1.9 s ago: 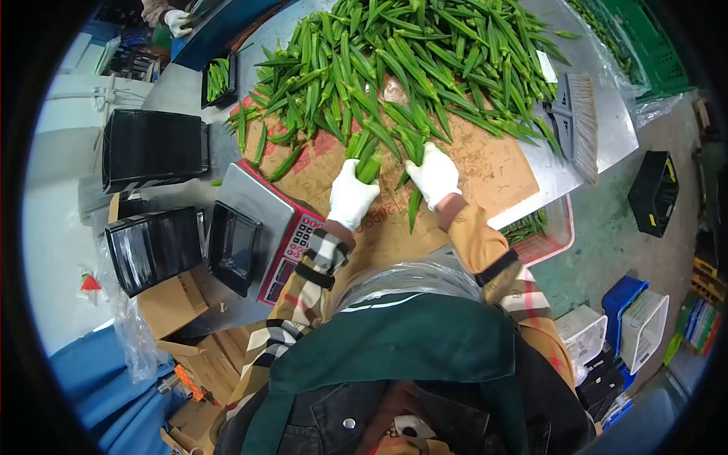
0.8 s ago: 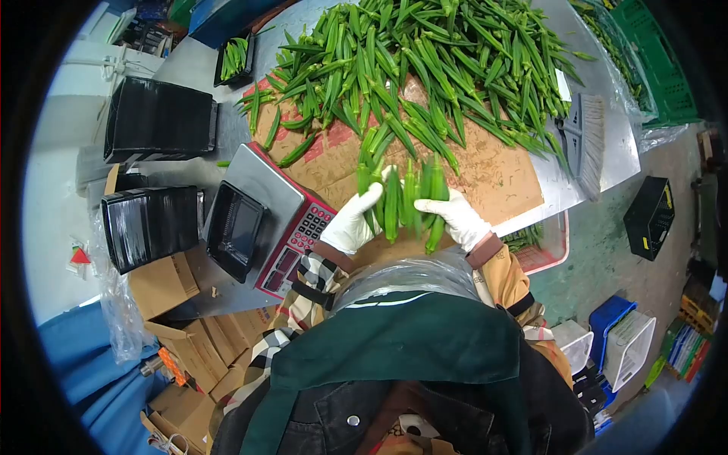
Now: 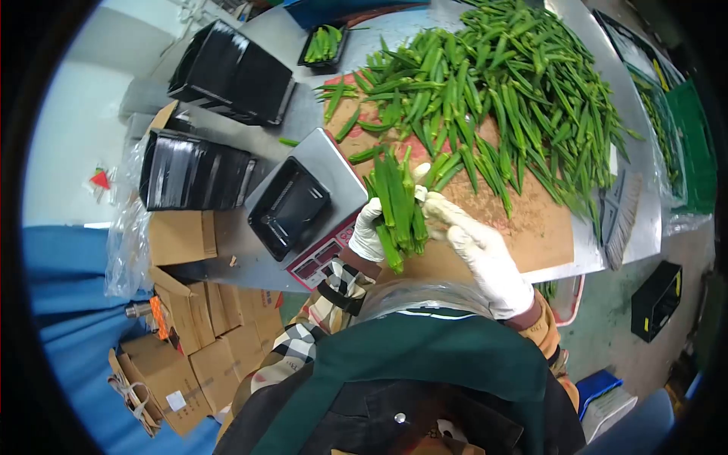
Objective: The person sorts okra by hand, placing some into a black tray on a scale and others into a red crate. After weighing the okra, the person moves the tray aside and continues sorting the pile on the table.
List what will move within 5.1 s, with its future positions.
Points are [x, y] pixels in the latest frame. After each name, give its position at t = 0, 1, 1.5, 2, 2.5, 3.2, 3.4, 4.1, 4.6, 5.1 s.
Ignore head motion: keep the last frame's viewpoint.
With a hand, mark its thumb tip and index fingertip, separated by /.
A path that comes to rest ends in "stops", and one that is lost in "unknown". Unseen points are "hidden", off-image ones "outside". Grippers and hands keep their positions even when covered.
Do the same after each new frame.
black plastic tray: [289, 208] [289, 208] [285, 206] [295, 189] [287, 201] [287, 201] [287, 201] [295, 200] [316, 93] [342, 47]
bunch of okra: [397, 208] [288, 209] [288, 209] [292, 196] [292, 204] [287, 205] [287, 205] [294, 202] [313, 96] [340, 47]
small okra pod: hidden hidden hidden hidden hidden [204, 207] [248, 224] [256, 229] [272, 119] [278, 61]
left hand: [377, 204]/[418, 173] [231, 226]/[223, 216] [273, 237]/[273, 233] [282, 226]/[282, 218] [288, 217]/[279, 200] [214, 196]/[213, 190] [264, 218]/[259, 206] [262, 228]/[250, 226] [288, 120]/[292, 121] [294, 57]/[299, 59]
right hand: [447, 232]/[430, 208] [479, 240]/[473, 239] [473, 243]/[469, 241] [474, 243]/[470, 241] [473, 242]/[469, 241] [475, 246]/[471, 244] [471, 244]/[468, 241] [475, 246]/[472, 243] [469, 237]/[468, 235] [482, 232]/[482, 230]

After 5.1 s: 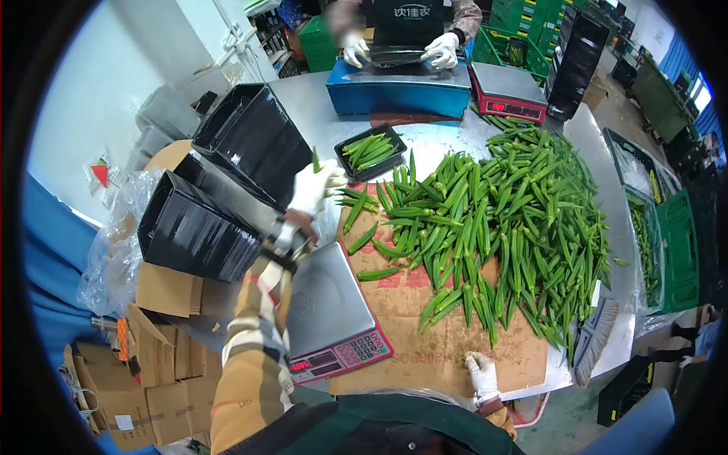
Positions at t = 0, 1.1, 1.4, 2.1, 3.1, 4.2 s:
black plastic tray: hidden hidden [306, 299] [300, 316] stops
small okra pod: [315, 160] [291, 296] [288, 331] [420, 294] hidden hidden
bunch of okra: hidden hidden hidden hidden [445, 295] [452, 319]

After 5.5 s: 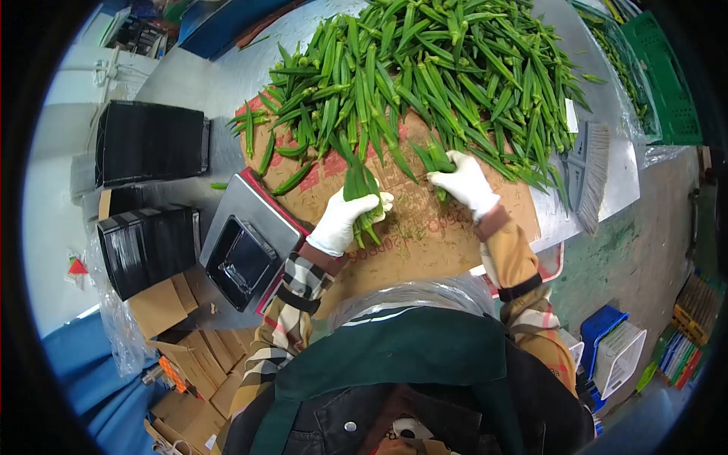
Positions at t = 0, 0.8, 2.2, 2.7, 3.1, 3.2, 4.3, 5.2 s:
bunch of okra: [361, 199] [391, 222] [311, 240] [231, 257] stops
left hand: [378, 200]/[379, 184] [325, 227]/[372, 217] [268, 281]/[273, 257] [194, 291]/[186, 272] [244, 296]/[223, 272] [246, 299]/[228, 274] [357, 188]/[350, 182] [343, 92]/[332, 82]
right hand: [434, 178]/[439, 164] [407, 232]/[395, 220] [287, 263]/[281, 252] [213, 291]/[222, 268] [230, 275]/[232, 265] [267, 252]/[267, 248] [433, 183]/[442, 163] [407, 113]/[417, 77]

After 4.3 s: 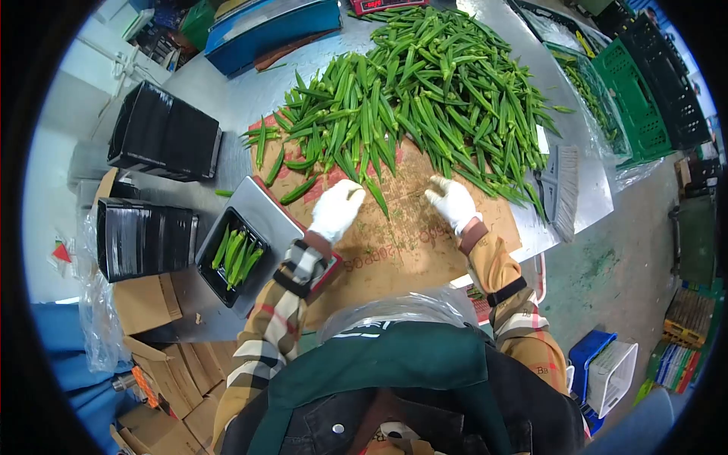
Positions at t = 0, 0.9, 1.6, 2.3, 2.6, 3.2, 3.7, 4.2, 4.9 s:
bunch of okra: hidden hidden [429, 226] [428, 218] [417, 228] [382, 236] [383, 247] [334, 255] [230, 255]
left hand: [361, 193]/[355, 189] [351, 116]/[343, 107] [423, 227]/[421, 215] [434, 196]/[444, 202] [402, 201]/[437, 212] [376, 239]/[391, 225] [377, 263]/[386, 236] [335, 252]/[332, 226] [190, 289]/[179, 276]
right hand: [426, 193]/[433, 179] [404, 137]/[414, 108] [466, 228]/[465, 208] [466, 211]/[465, 193] [436, 227]/[427, 211] [392, 239]/[387, 224] [391, 242]/[381, 234] [369, 270]/[363, 233] [393, 258]/[387, 238]

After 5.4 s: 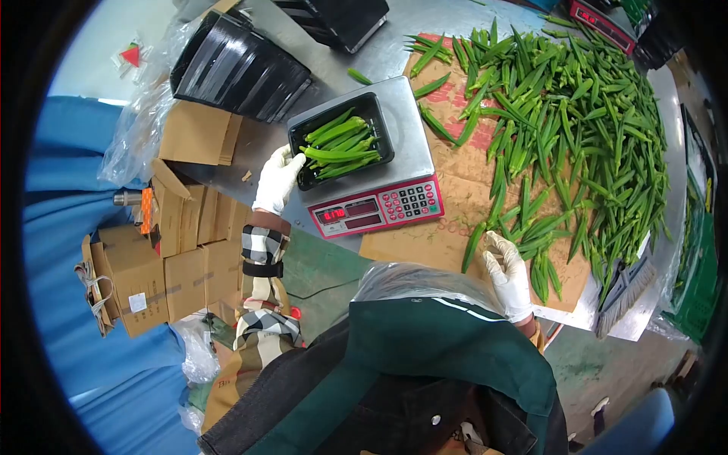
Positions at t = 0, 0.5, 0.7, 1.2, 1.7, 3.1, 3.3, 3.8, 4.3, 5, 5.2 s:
black plastic tray: [340, 141] [372, 143] [375, 144] [377, 144] [396, 101] outside stops
black plastic tray: hidden hidden hidden hidden hidden hidden [182, 44] [360, 149] stops
bunch of okra: [341, 148] [371, 147] [374, 148] [376, 150] [394, 104] outside stops
bunch of okra: [338, 140] [370, 142] [373, 141] [372, 146] [389, 98] hidden hidden hidden hidden hidden hidden
okra pod: [497, 205] [500, 201] [504, 191] [400, 142] hidden hidden hidden hidden hidden hidden hidden
left hand: [302, 158]/[298, 148] [330, 154]/[328, 142] [334, 156]/[332, 143] [334, 159]/[333, 148] [349, 113]/[353, 117] [179, 73]/[180, 74] [187, 76]/[183, 79] [419, 191]/[426, 177] [537, 210]/[525, 181] [498, 245]/[509, 243] [499, 247]/[509, 245]
right hand: [488, 256]/[491, 235] [492, 221]/[502, 222] [497, 208]/[503, 210] [432, 181]/[445, 139] [505, 251]/[504, 238] [509, 255]/[513, 241] [514, 274]/[520, 261] [545, 285]/[550, 280] [514, 228]/[518, 232] [558, 323]/[564, 323] [541, 296]/[551, 286]

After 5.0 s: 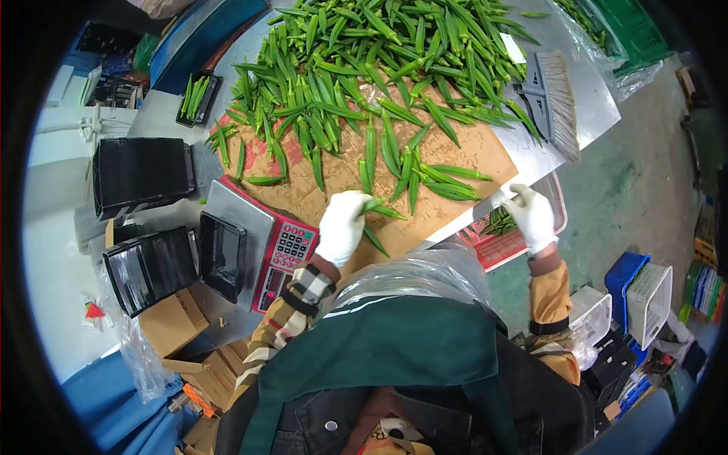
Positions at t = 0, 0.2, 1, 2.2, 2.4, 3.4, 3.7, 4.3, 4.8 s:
bunch of okra: [381, 209] [389, 203] [342, 212] [374, 144] [358, 151] [343, 197] [353, 198] [329, 206] [332, 208]
bunch of okra: hidden [449, 183] [478, 209] [459, 170] [446, 167] [460, 137] [407, 142] [440, 160] [384, 141]
left hand: [363, 211]/[367, 201] [375, 208]/[379, 198] [356, 224]/[349, 212] [372, 157]/[361, 144] [370, 161]/[362, 152] [352, 191]/[356, 179] [362, 194]/[366, 183] [338, 203]/[342, 192] [341, 206]/[345, 189]
right hand: [500, 202]/[509, 194] [457, 200]/[457, 183] [474, 218]/[472, 196] [458, 184]/[463, 166] [435, 175]/[445, 166] [449, 126]/[453, 119] [400, 138]/[410, 128] [429, 163]/[431, 149] [386, 148]/[396, 126]

